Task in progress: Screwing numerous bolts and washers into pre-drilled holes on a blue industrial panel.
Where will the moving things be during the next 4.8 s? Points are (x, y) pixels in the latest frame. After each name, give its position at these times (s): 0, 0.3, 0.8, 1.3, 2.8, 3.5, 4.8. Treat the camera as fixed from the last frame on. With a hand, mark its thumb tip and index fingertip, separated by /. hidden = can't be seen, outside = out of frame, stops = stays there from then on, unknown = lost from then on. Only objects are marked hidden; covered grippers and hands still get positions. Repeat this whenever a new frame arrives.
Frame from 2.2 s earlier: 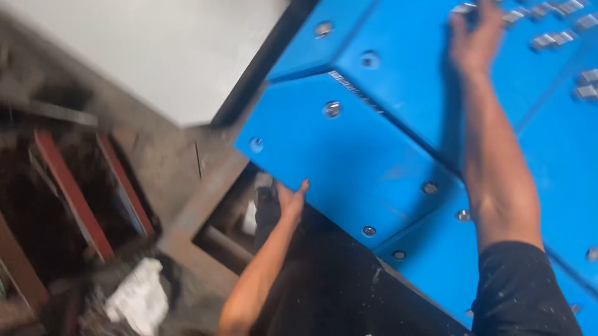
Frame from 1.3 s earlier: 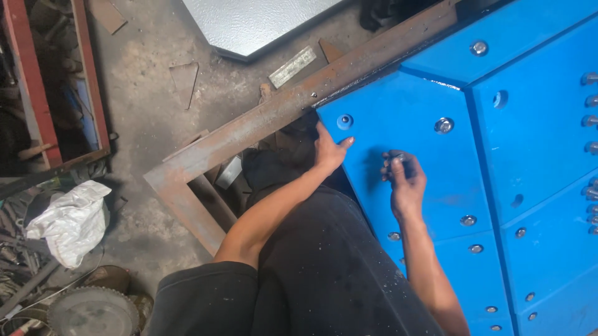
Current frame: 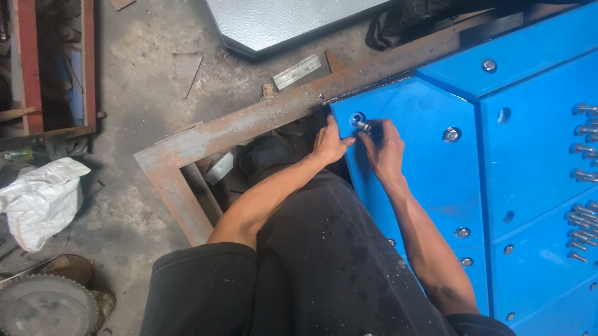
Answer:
right hand: (361, 134)/(373, 123) (357, 135)/(354, 118) (358, 134)/(353, 123) (363, 129)/(363, 120) (365, 124)/(362, 115) (364, 120)/(358, 115) (370, 125)/(362, 117)

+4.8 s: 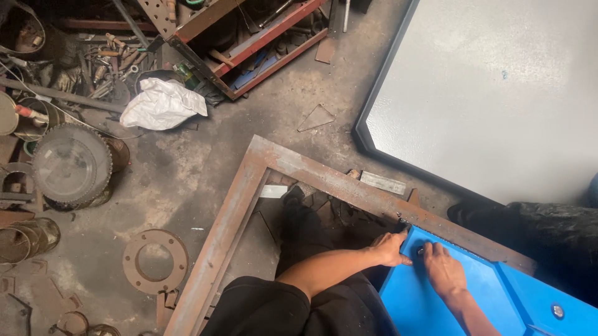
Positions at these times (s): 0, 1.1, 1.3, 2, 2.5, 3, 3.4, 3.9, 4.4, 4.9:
steel bolt with washer: (421, 251) (425, 247) (423, 243) hidden hidden hidden (428, 237) stops
left hand: (411, 265)/(406, 228) (408, 258)/(411, 212) (407, 255)/(409, 211) (410, 235)/(407, 223) (413, 235)/(407, 224) (411, 234)/(409, 222) (412, 231)/(411, 218) (410, 229)/(412, 217) stops
right hand: (430, 260)/(429, 250) (421, 253)/(434, 261) (421, 247)/(430, 256) (425, 251)/(426, 244) (425, 249)/(430, 240) (424, 240)/(430, 246) (427, 235)/(431, 247) (430, 231)/(431, 247) (428, 242)/(433, 245) (422, 240)/(425, 243)

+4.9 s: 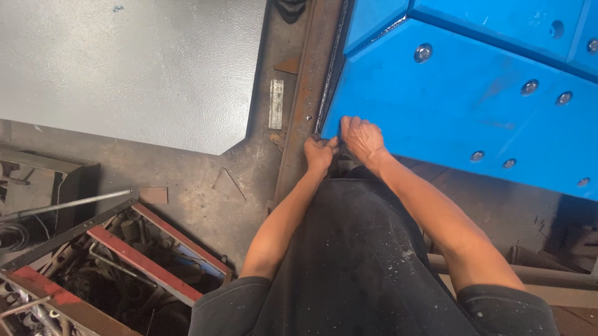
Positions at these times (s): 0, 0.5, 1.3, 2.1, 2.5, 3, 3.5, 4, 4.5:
left hand: (335, 137)/(323, 133) (334, 138)/(324, 134) (333, 139)/(323, 135) (329, 138)/(318, 132) (328, 137)/(320, 132) (341, 134)/(333, 123) (354, 126)/(355, 115) (346, 125)/(354, 120) (398, 80)/(399, 70)
right hand: (350, 130)/(352, 127) (348, 124)/(358, 127) (338, 127)/(349, 128) (345, 129)/(348, 122) (342, 129)/(347, 122) (388, 155)/(393, 154) (402, 171)/(400, 176) (419, 182)/(415, 188) (552, 108)/(547, 111)

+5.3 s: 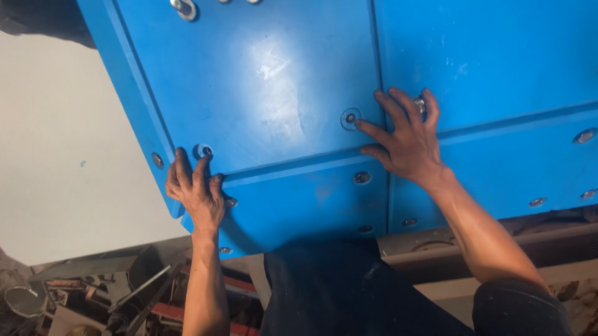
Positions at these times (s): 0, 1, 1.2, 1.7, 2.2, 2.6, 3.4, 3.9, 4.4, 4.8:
steel bolt with washer: hidden hidden hidden outside (354, 40) (355, 119) (354, 123) (349, 120) (352, 117) (351, 124)
right hand: (363, 154)/(358, 127) (366, 152)/(362, 128) (369, 150)/(364, 129) (356, 24)/(358, 11) (351, 52)/(342, 32) (375, 124)/(357, 112) (362, 135)/(355, 121) (354, 128)/(362, 120) (354, 118)/(372, 113) (364, 132)/(367, 112)

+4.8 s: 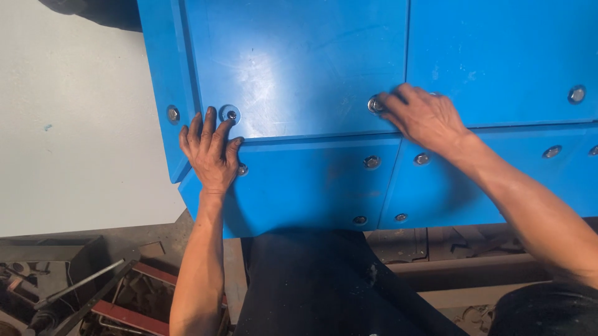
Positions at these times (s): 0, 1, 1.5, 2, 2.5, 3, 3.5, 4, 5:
steel bolt with washer: outside outside outside outside outside outside outside outside (234, 98)
left hand: (241, 137)/(231, 123) (242, 137)/(231, 123) (240, 137)/(231, 123) (241, 138)/(231, 123) (242, 138)/(230, 123) (242, 140)/(231, 125) (242, 141)/(230, 124) (244, 141)/(231, 124) (239, 145)/(211, 125)
right hand: (382, 116)/(387, 98) (378, 112)/(384, 101) (369, 114)/(392, 103) (369, 114)/(386, 102) (373, 119)/(389, 100) (367, 114)/(383, 103) (369, 116)/(380, 103) outside (236, 105)/(223, 91)

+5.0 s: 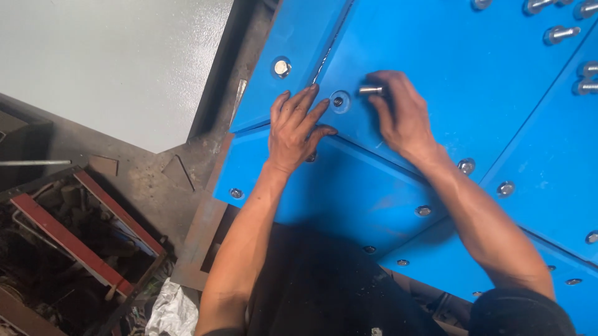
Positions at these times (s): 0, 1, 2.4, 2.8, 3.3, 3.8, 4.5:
steel bolt with washer: (372, 91) (437, 138) (336, 103) (333, 103) (335, 103) stops
left hand: (334, 133)/(327, 101) (327, 131)/(334, 107) (328, 128)/(317, 93) (327, 128)/(313, 96) stops
right hand: (373, 99)/(371, 80) (434, 141)/(449, 129) (338, 112)/(337, 97) (343, 110)/(330, 97) (341, 109)/(333, 102) (336, 109)/(340, 101) (325, 114)/(354, 99)

